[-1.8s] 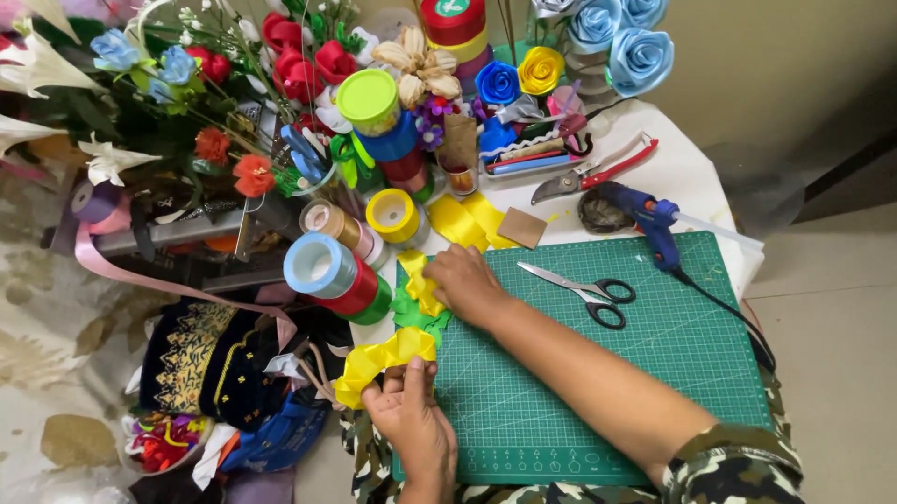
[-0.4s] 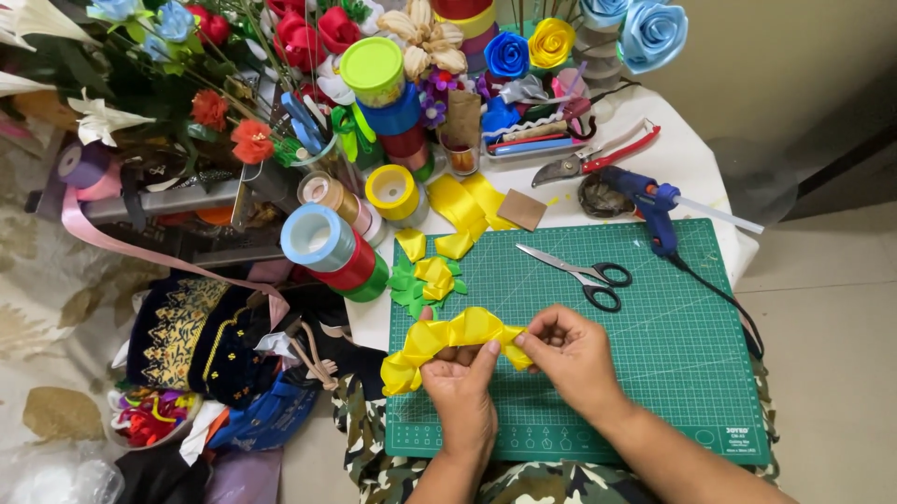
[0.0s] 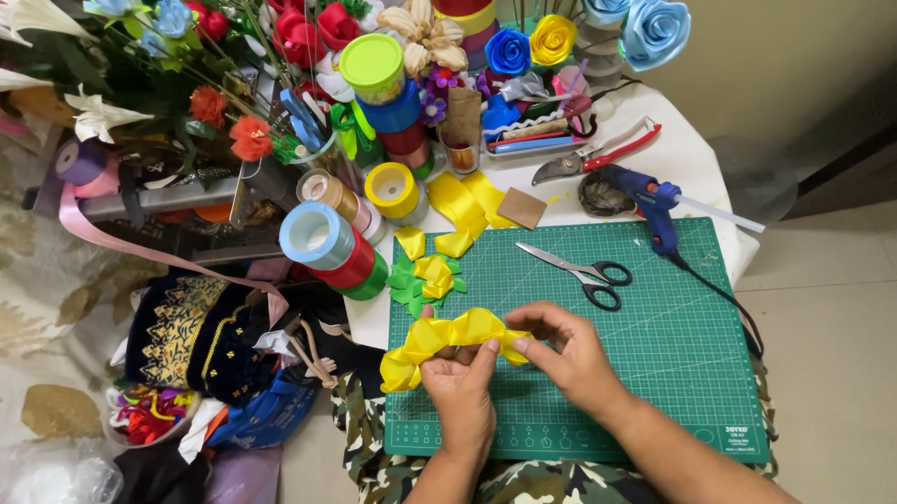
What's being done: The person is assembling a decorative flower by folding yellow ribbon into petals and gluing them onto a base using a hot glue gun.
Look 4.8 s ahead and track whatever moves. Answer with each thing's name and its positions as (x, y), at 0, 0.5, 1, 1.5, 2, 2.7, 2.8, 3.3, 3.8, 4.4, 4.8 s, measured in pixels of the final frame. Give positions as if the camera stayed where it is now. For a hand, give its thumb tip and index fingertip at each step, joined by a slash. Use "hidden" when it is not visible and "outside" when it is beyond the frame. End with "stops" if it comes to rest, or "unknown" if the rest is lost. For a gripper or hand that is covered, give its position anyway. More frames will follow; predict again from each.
yellow ribbon petal chain: (442, 333) (444, 330) (443, 329) (450, 324) (449, 323) (428, 324) (427, 322) (424, 324) (425, 326) (425, 323) (411, 325)
blue hot glue gun: (646, 195) (646, 195) (646, 195) (646, 195) (646, 195) (645, 198) (650, 220) (569, 377) (569, 375) (569, 373) (649, 203)
left hand: (492, 343)/(424, 313) (502, 344)/(452, 305) (506, 344)/(454, 300) (514, 351)/(459, 299) (514, 354)/(471, 316) (490, 341)/(464, 339) (486, 339)/(461, 340) (482, 336)/(459, 335) (485, 336)/(433, 300) (482, 336)/(454, 324) (465, 332)/(421, 309)
right hand: (517, 341)/(510, 321) (512, 332)/(510, 332) (511, 335)/(509, 337) (507, 342)/(506, 329) (517, 341)/(515, 291) (634, 213)/(642, 211) (635, 241)/(639, 234) (571, 399)/(569, 376) (569, 394)/(571, 372) (570, 389)/(572, 375) (637, 218)/(648, 215)

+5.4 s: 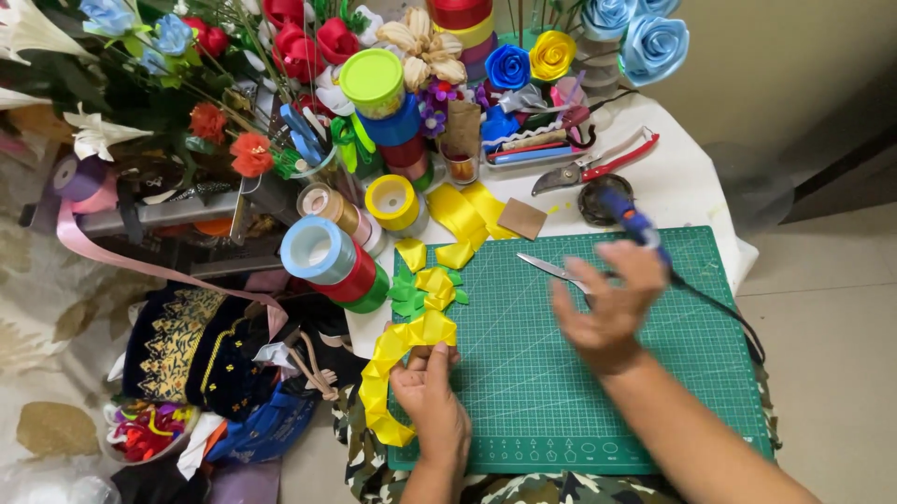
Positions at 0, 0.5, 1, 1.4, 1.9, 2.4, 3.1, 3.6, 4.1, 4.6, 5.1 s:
yellow ribbon petal chain: (394, 344) (402, 341) (386, 346) (385, 344) (422, 341) (428, 341) (435, 349) (442, 342) (449, 330) (437, 330) (429, 323)
blue hot glue gun: (632, 221) (632, 221) (632, 221) (632, 221) (632, 221) (632, 221) (632, 221) (632, 221) (632, 221) (644, 214) (654, 256)
folded yellow ribbon petal: (433, 281) (433, 281) (433, 281) (444, 274) (516, 355) (518, 357) (522, 366) (530, 358) (527, 355) hidden hidden
left hand: (437, 346)/(394, 330) (448, 345)/(413, 329) (431, 346)/(391, 328) (433, 345)/(397, 340) (475, 345)/(429, 320) (481, 351)/(434, 320) (501, 354)/(438, 315) (508, 354)/(454, 312) (526, 370)/(494, 347) (509, 355)/(459, 327) (500, 334)/(458, 322)
right hand: (572, 280)/(585, 258) (671, 234)/(681, 219) (479, 287)/(475, 262) (452, 271)/(451, 264) (516, 349)/(524, 345) (515, 350)/(523, 348) (512, 350)/(507, 342) (515, 345)/(515, 345) (515, 337)/(516, 338) (655, 254)/(689, 231) (641, 277)/(635, 275)

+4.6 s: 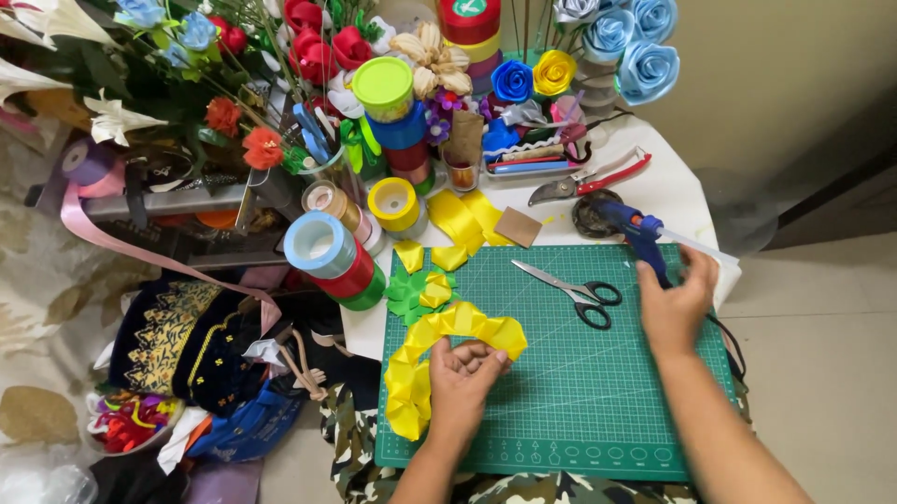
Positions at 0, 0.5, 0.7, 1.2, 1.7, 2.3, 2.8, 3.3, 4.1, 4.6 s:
yellow ribbon petal chain: (432, 328) (425, 320) (421, 311) (425, 315) (423, 315) (418, 318) (382, 318) (366, 325) stops
blue hot glue gun: (634, 225) (641, 267) (610, 347) (582, 364) (579, 364) (604, 312) (639, 220) stops
left hand: (501, 354)/(453, 327) (493, 334)/(453, 321) (489, 327)/(446, 316) (498, 325)/(470, 328) (495, 323)/(470, 322) (481, 327)/(450, 324) (428, 326)/(386, 302) (416, 327)/(371, 305) (423, 331)/(384, 310) (413, 330)/(373, 310)
right hand: (643, 265)/(675, 245) (629, 287)/(623, 284) (600, 368)/(601, 348) (575, 382)/(575, 371) (573, 381)/(576, 376) (596, 328)/(606, 330) (652, 242)/(719, 210) (466, 289)/(456, 277) (439, 281)/(443, 280) (437, 308)/(445, 300)

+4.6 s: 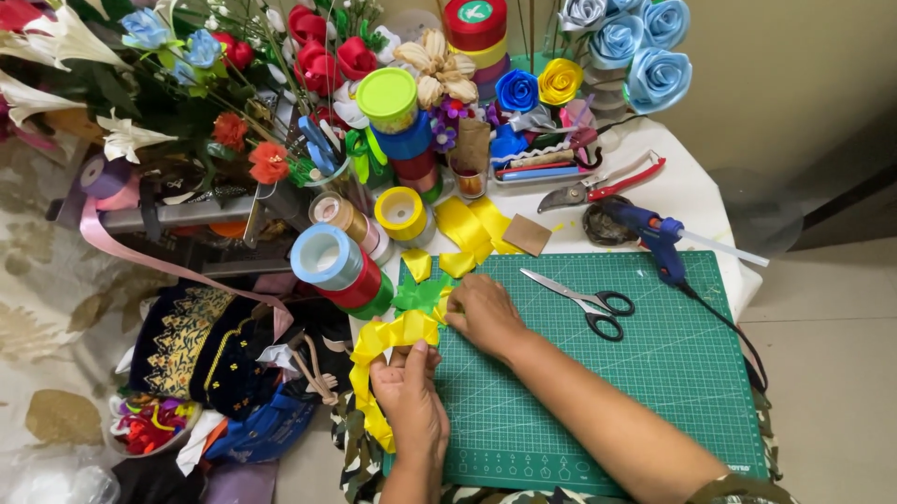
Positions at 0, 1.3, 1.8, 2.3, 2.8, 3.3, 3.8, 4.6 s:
yellow ribbon petal chain: (371, 340) (413, 344) (416, 348) (419, 349) (419, 348) (425, 345) (426, 343) (434, 332)
folded yellow ribbon petal: (444, 304) (529, 358) (525, 365) (524, 367) (523, 369) (525, 374) (522, 378) (525, 364)
left hand: (418, 343)/(379, 323) (473, 349)/(448, 341) (488, 355)/(463, 352) (493, 360)/(467, 343) (501, 362)/(468, 343) (511, 365)/(476, 357) (506, 363)/(472, 340) (520, 373)/(483, 332)
right hand: (445, 318)/(452, 309) (517, 362)/(525, 335) (512, 367)/(525, 341) (511, 367)/(521, 341) (509, 372)/(509, 346) (513, 352)/(514, 351) (509, 355)/(507, 355) (526, 351)/(522, 326)

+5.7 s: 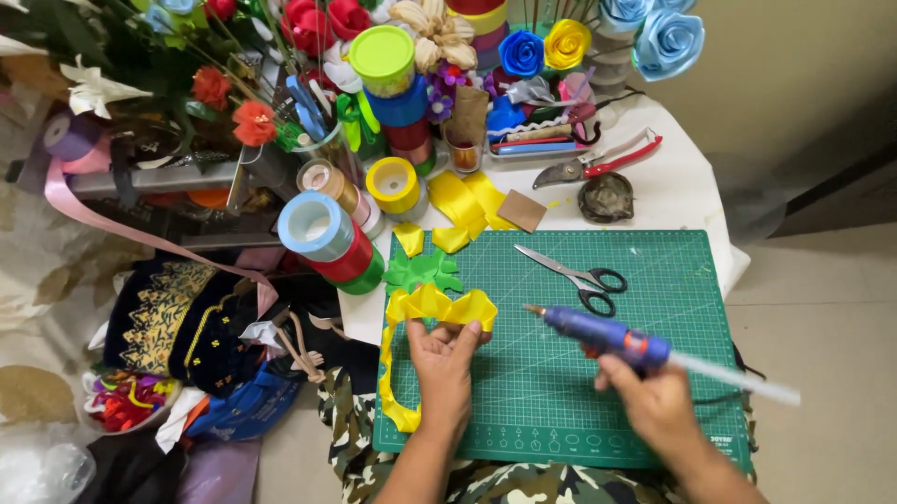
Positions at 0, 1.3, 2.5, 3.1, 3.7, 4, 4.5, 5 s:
yellow ribbon petal chain: (404, 305) (408, 306) (357, 322) (405, 313) (411, 315) (412, 314) (417, 316) (419, 310)
blue hot glue gun: (610, 337) (572, 358) (650, 198) stops
folded yellow ribbon petal: hidden hidden (442, 233) (511, 332) (516, 334) (517, 335) (516, 341) (518, 333)
left hand: (475, 323)/(429, 292) (478, 324)/(436, 291) (415, 324)/(382, 315) (471, 323)/(434, 304) (479, 328)/(440, 304) (498, 334)/(455, 316) (499, 335)/(459, 317) (502, 338)/(461, 298)
right hand: (603, 362)/(602, 343) (570, 375)/(574, 367) (461, 250)/(445, 234) (514, 325)/(514, 322) (509, 327)/(514, 326) (508, 327)/(514, 327) (508, 324)/(502, 312) (510, 324)/(505, 317)

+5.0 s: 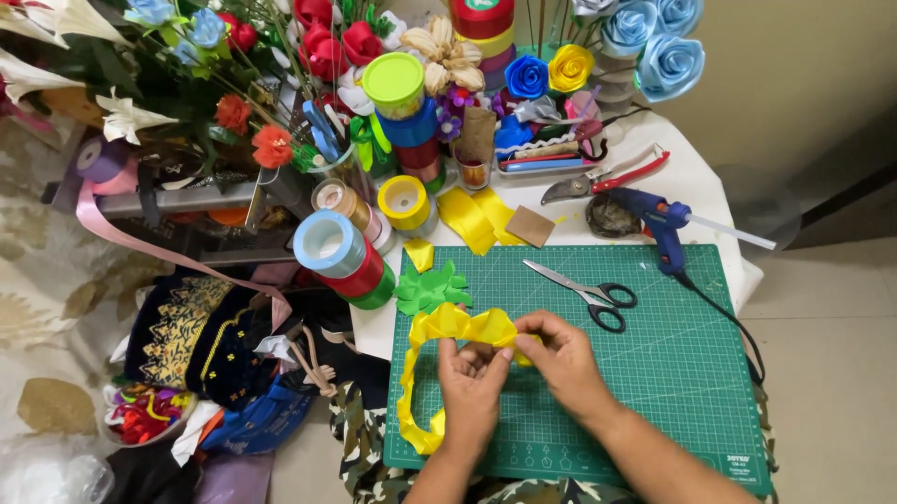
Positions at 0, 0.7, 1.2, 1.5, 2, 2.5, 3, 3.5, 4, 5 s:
yellow ribbon petal chain: (428, 325) (439, 314) (444, 291) (451, 294) (469, 308) (447, 300) (449, 301) (448, 301) (437, 307) (366, 356)
blue hot glue gun: (657, 214) (657, 214) (657, 212) (661, 302) (602, 315) (599, 367) (585, 399) (590, 396) (643, 236) (657, 200)
left hand: (510, 353)/(469, 313) (518, 362)/(469, 304) (506, 353)/(477, 321) (517, 352)/(508, 356) (542, 363)/(533, 350) (510, 350)/(502, 352) (507, 346)/(502, 354) (506, 347)/(500, 352) (481, 349)/(449, 305) (422, 387)/(368, 330)
right hand: (518, 339)/(513, 332) (596, 316)/(574, 289) (643, 227)/(655, 224) (644, 319)/(634, 305) (555, 357)/(567, 330) (587, 390)/(581, 368) (582, 423)/(582, 409) (585, 414)/(587, 410) (634, 253)/(651, 247) (416, 250)/(429, 244)

